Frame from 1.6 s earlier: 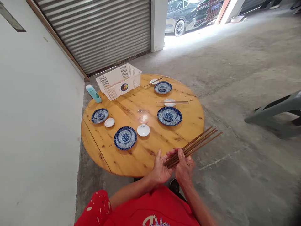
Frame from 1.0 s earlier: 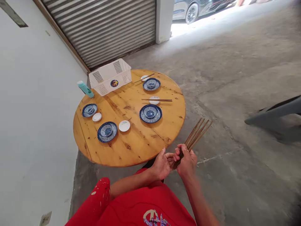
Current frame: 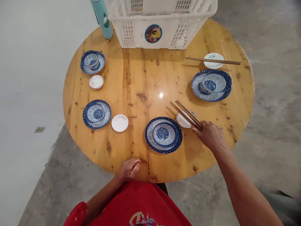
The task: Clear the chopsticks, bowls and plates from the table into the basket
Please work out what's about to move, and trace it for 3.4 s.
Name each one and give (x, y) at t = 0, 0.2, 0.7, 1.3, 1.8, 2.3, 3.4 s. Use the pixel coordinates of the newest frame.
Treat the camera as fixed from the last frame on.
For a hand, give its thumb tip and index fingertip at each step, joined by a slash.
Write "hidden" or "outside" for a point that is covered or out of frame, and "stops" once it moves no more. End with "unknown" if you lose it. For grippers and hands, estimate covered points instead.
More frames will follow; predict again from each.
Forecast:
bundle of wooden chopsticks: (192, 117) (188, 115) (222, 136) outside outside outside (205, 63)
left hand: (138, 165)/(141, 165) (138, 162)/(141, 163) (155, 167)/(156, 161) outside outside outside (268, 89)/(254, 91)
right hand: (192, 127)/(198, 127) (192, 125)/(197, 127) (215, 140)/(211, 146) outside outside outside (218, 64)/(214, 63)

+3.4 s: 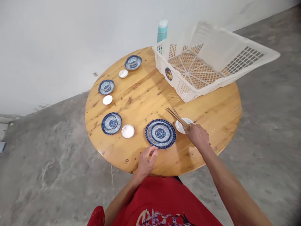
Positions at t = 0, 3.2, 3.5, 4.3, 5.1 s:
bundle of wooden chopsticks: (181, 121) (187, 144) (178, 150) (180, 157) (273, 163)
left hand: (157, 151)/(159, 150) (202, 157)/(197, 158) (193, 161)/(185, 165) unknown
right hand: (184, 128)/(189, 128) (179, 160)/(181, 163) (172, 168)/(177, 169) (174, 178)/(180, 180) unknown

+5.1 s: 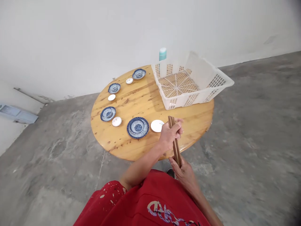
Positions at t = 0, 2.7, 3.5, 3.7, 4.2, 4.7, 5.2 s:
bundle of wooden chopsticks: (175, 142) hidden (197, 87) (198, 86) hidden hidden hidden
left hand: (185, 122)/(183, 122) (144, 128)/(145, 132) (145, 128)/(145, 133) (145, 129)/(146, 133) (146, 134)/(147, 135) (146, 142)/(148, 141) (142, 147)/(145, 147)

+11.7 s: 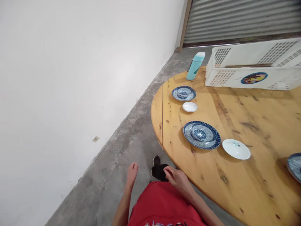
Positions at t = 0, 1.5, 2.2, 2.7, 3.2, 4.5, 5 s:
blue patterned bowl: (184, 92) (184, 84) (200, 91) (213, 117) (212, 122) (212, 122) (255, 128)
blue patterned bowl: (201, 133) (201, 133) (201, 133) (201, 133) (201, 133) (202, 131) (235, 137)
left hand: (137, 161)/(140, 164) (181, 88)/(179, 92) (193, 98)/(189, 102) (199, 121)/(193, 123) (198, 123)/(191, 125) (198, 122)/(194, 126) (227, 126)/(221, 132)

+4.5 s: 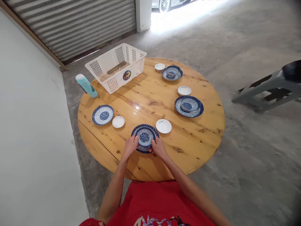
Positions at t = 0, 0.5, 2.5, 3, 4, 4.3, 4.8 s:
blue patterned bowl: (145, 136) (161, 127) (190, 104) (192, 103) (189, 104) (191, 104) (206, 90)
blue patterned bowl: (145, 139) (161, 130) (192, 106) hidden hidden hidden hidden
blue patterned bowl: (190, 105) (190, 105) (190, 105) (190, 105) (191, 107) (193, 107) (207, 93)
left hand: (137, 136)/(139, 141) (152, 128)/(154, 133) (189, 104)/(178, 105) (188, 109)/(180, 110) (187, 105)/(189, 109) (188, 106)/(188, 109) (204, 92)/(199, 95)
right hand: (152, 140)/(150, 140) (168, 129)/(166, 131) (200, 102)/(199, 101) (215, 110)/(206, 115) (195, 105)/(190, 107) (198, 103)/(193, 105) (213, 89)/(209, 92)

